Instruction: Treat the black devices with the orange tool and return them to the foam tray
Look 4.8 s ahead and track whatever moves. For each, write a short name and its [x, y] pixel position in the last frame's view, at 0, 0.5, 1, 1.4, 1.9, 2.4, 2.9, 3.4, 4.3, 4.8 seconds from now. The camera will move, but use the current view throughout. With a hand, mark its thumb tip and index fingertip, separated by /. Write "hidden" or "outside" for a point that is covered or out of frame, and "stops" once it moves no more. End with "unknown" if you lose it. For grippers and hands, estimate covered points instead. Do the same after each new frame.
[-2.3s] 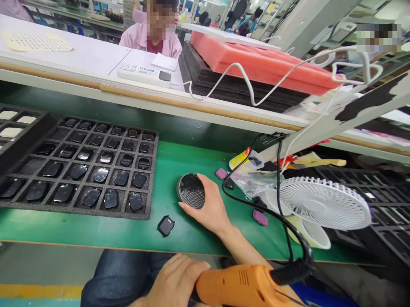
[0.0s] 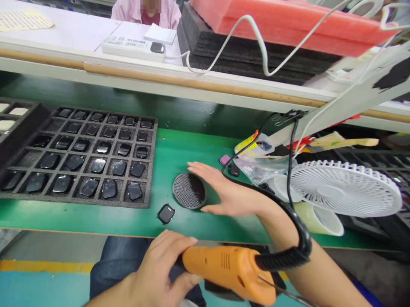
orange electric screwdriver: [224, 269] [208, 224] [263, 180] [257, 196] [243, 201] [239, 205] [229, 210] [218, 214] [203, 214] [237, 202]
black smartwatch body: [166, 214] [166, 214] [167, 219] [168, 223] [172, 222] [173, 224] [175, 227] [176, 225] [176, 226] [172, 228]
left hand: [199, 284]/[196, 242] [226, 246]/[210, 220] [190, 210]/[188, 211] [166, 224]/[176, 217] [173, 227]/[181, 221] [174, 230]/[182, 221] [178, 233]/[185, 225] [178, 233]/[184, 225] [178, 231]/[184, 225] [181, 235]/[185, 221]

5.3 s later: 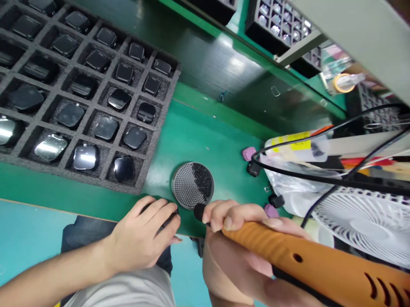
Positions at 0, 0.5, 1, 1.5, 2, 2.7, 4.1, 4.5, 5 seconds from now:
orange electric screwdriver: [304, 258] [281, 270] [262, 264] [251, 263] [325, 270] [313, 262] [240, 265] [303, 268] [292, 260]
left hand: [177, 234]/[178, 218] [179, 229]/[181, 217] [179, 228]/[180, 217] [177, 227]/[178, 219] [168, 233]/[179, 223] [172, 225]/[180, 219] [171, 226]/[180, 218] [170, 231]/[180, 219] [171, 229]/[176, 219]
right hand: outside/[273, 223] [286, 285]/[278, 259] [282, 296]/[263, 250] [267, 273]/[227, 246] outside/[290, 234] outside/[275, 228] outside/[230, 249] outside/[287, 239] outside/[266, 225]

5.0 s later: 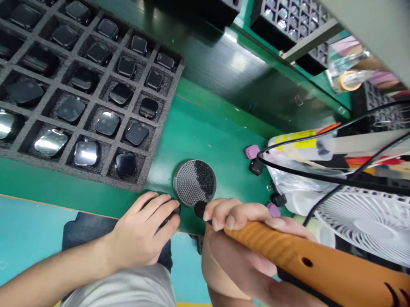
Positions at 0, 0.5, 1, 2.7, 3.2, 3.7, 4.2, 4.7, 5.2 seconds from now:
orange electric screwdriver: [301, 260] [288, 268] [268, 263] hidden hidden [373, 279] [347, 270] [333, 265] [331, 266]
black smartwatch body: [168, 217] [170, 217] [172, 216] hidden hidden outside stops
black smartwatch body: [26, 16] [26, 16] [26, 16] [26, 16] [32, 22] [97, 118] [158, 210] [161, 211] [162, 211]
left hand: [173, 227]/[178, 217] [181, 225]/[182, 215] [180, 223]/[181, 214] unknown
right hand: outside/[274, 224] [291, 297]/[283, 252] [270, 269]/[264, 247] unknown

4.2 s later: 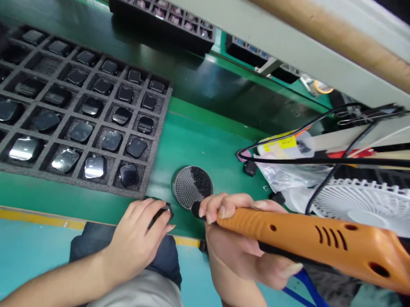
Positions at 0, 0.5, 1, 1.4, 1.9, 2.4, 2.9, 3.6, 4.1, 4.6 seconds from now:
orange electric screwdriver: [304, 239] [297, 237] [294, 238] [282, 256] [265, 248] [234, 244] [290, 248] [292, 238] [264, 245] [244, 244]
black smartwatch body: [160, 216] [164, 217] [164, 218] [168, 220] [168, 219] [169, 220] [163, 220] [168, 217] stops
left hand: [165, 220]/[170, 214] [162, 225]/[175, 217] [162, 224]/[175, 216] [172, 226]/[180, 219] [172, 224]/[179, 219] [172, 225]/[178, 219] [168, 225]/[178, 211] [173, 230]/[179, 217] stops
right hand: [314, 274]/[258, 208] [309, 271]/[258, 209] [315, 278]/[256, 210] outside/[271, 230] [329, 286]/[247, 223] [245, 251]/[227, 229] [344, 281]/[260, 213] [336, 271]/[262, 209] [303, 278]/[242, 216] outside/[228, 219]

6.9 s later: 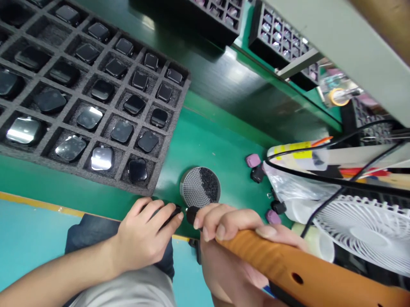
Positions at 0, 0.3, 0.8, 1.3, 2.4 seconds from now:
orange electric screwdriver: [291, 271] [280, 265] [266, 261] [249, 240] [334, 245]
right hand: outside/[267, 234] outside/[260, 232] [314, 298]/[252, 230] [281, 263]/[243, 224] [345, 278]/[300, 210]

